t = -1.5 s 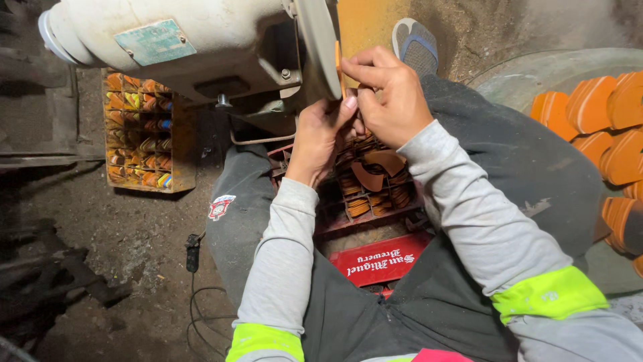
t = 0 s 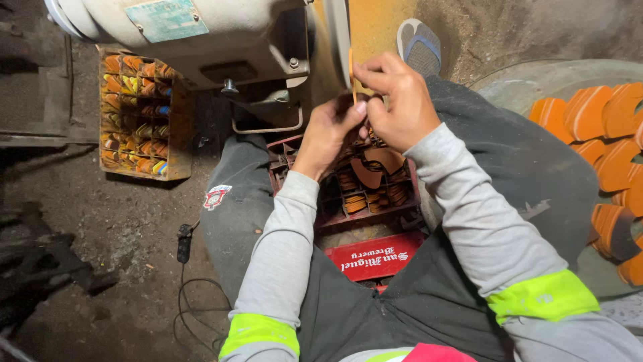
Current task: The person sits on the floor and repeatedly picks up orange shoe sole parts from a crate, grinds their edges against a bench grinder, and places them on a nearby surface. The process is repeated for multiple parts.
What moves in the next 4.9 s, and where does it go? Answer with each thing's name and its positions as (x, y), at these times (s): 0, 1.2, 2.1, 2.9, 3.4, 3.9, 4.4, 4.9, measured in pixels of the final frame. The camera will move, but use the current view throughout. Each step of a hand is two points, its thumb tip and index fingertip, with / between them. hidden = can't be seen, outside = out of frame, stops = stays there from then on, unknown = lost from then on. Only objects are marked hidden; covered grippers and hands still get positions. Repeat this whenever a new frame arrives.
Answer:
curved orange sole piece: (353, 75) (362, 131) (382, 163) (389, 160) stops
curved orange sole piece: hidden hidden hidden (380, 140) (373, 93) (358, 77) (362, 108) (351, 69)
left hand: (361, 108)/(368, 104) (347, 142)/(339, 126) (348, 154)/(338, 134) (373, 144)/(384, 158) (352, 127)/(350, 93) (367, 109)/(368, 98) (362, 134)/(353, 115) (360, 106)/(365, 100)
right hand: (378, 97)/(357, 69) (388, 116)/(372, 107) (358, 177)/(361, 171) (391, 118)/(380, 113) (389, 87)/(395, 72) (377, 84)/(365, 63) (393, 114)/(372, 102) (377, 96)/(353, 67)

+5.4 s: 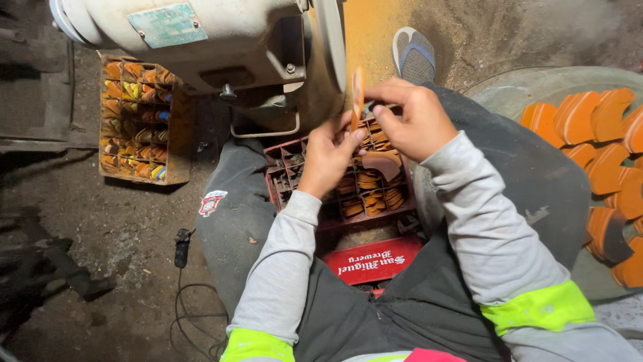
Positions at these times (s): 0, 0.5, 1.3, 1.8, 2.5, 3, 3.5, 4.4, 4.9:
curved orange sole piece: (358, 98) (361, 108) (360, 126) (364, 110) (355, 117) (348, 87) (350, 90) (348, 87) (350, 127)
left hand: (362, 132)/(360, 113) (356, 139)/(347, 116) (383, 162)/(369, 152) (372, 133)/(370, 114) (365, 138)/(353, 122) (354, 114)/(360, 115) (356, 117)/(361, 117) (353, 118)/(361, 117) (357, 150)/(336, 127)
right hand: (382, 110)/(365, 93) (391, 121)/(370, 109) (377, 131)/(370, 107) (390, 87)/(375, 90) (390, 123)/(365, 111) (378, 101)/(351, 81) (375, 104)/(355, 88) (374, 110)/(352, 87) (388, 139)/(371, 126)

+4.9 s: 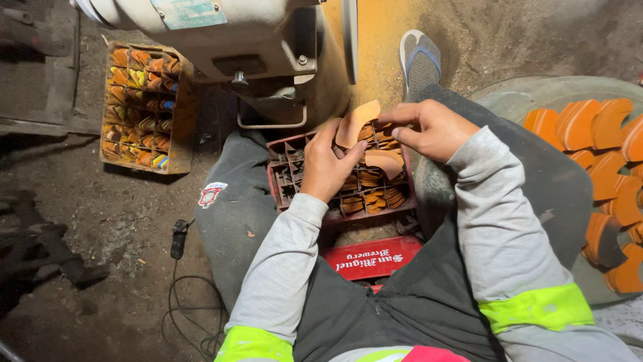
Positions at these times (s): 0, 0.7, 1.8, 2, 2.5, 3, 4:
curved orange sole piece: (358, 122) (359, 87) (367, 94) (366, 92) (358, 68) (365, 108) (366, 145)
left hand: (363, 144)/(344, 121) (365, 115)/(369, 117) (374, 134)/(368, 116) (370, 124)/(366, 110) (367, 104)/(367, 95) (364, 139)/(354, 120) (362, 168)/(355, 148)
right hand: (395, 134)/(379, 121) (387, 114)/(365, 86) (373, 106)/(387, 104) (373, 101)/(373, 88) (374, 88)/(358, 53) (392, 118)/(376, 106) (379, 155)/(367, 140)

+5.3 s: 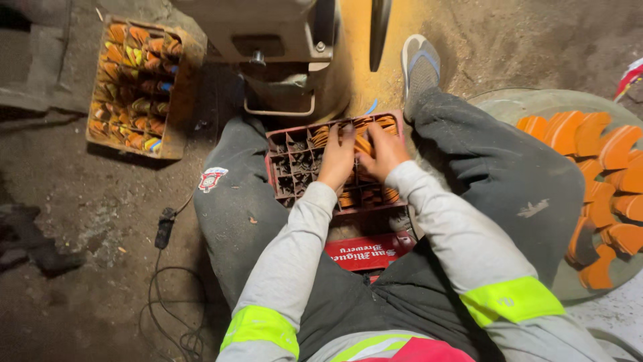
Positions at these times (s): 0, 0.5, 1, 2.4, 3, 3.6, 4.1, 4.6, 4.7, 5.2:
stack of curved orange sole pieces: (363, 144) (362, 177) (360, 178) outside (612, 272) (607, 270) (597, 269) stops
left hand: (351, 123)/(343, 120) (349, 150)/(361, 151) (346, 153)/(358, 149) (382, 166)/(386, 156) (384, 178)/(383, 171) (376, 175)/(377, 166) (299, 146)/(300, 147) (324, 147)/(324, 141) (327, 138)/(328, 131) (333, 130)/(330, 121)
right hand: (356, 153)/(368, 133) (359, 188)/(371, 172) (360, 203)/(364, 188) (630, 285)/outside (597, 285)/(623, 285) (587, 275)/(617, 270) (612, 293)/(637, 302) (377, 155)/(386, 142) (362, 155)/(371, 144) (369, 168)/(372, 157)

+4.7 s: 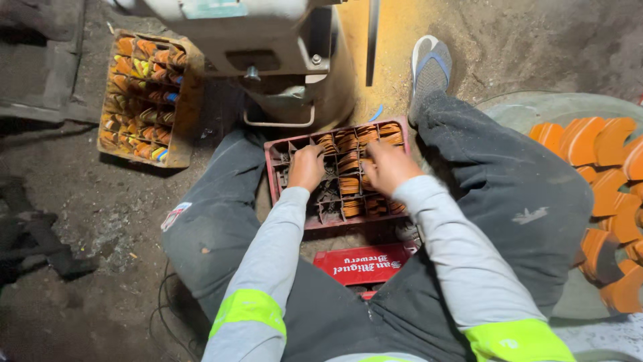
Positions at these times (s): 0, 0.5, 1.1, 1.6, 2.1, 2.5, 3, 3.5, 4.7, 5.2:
small bundle of orange sole pieces: (325, 145) (325, 145) (325, 145) (325, 145) (325, 145) (325, 145) (325, 145) (324, 145) (334, 172) (360, 163)
left hand: (326, 150)/(328, 142) (334, 140)/(331, 131) (337, 143)/(334, 131) (336, 147)/(330, 134) (334, 149)/(329, 133) (333, 150)/(335, 134) (329, 154)/(329, 143) (325, 140)/(328, 138) (323, 154)/(329, 145) (320, 139)/(319, 130)
right hand: (361, 168)/(371, 156) (370, 180)/(374, 168) (369, 181)/(371, 166) (363, 181)/(363, 169) (362, 178)/(364, 168) (359, 178)/(363, 167) (358, 178)/(363, 167) (359, 178)/(365, 168) (337, 194)/(342, 176) (364, 180)/(366, 163)

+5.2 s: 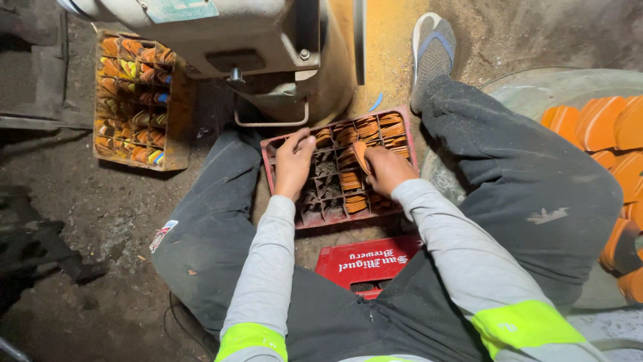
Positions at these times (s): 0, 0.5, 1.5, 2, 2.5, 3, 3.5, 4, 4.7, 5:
small bundle of orange sole pieces: (323, 139) (323, 139) (323, 139) (323, 139) (322, 136) (323, 175) (337, 189) (365, 168) stops
left hand: (316, 136)/(315, 127) (324, 136)/(320, 115) (330, 135)/(324, 121) (325, 137)/(325, 123) (323, 140)/(321, 123) (311, 163)/(316, 169) (316, 170)/(326, 160) (321, 145)/(322, 135) (326, 151)/(322, 140) (329, 150)/(326, 147)
right hand: (366, 176)/(367, 159) (367, 178)/(366, 171) (350, 184)/(363, 165) (353, 160)/(360, 143) (353, 155)/(363, 138) (326, 198)/(341, 183) (339, 214)/(365, 200) (365, 184)/(372, 169) (360, 190)/(366, 172) (364, 189)/(366, 169)

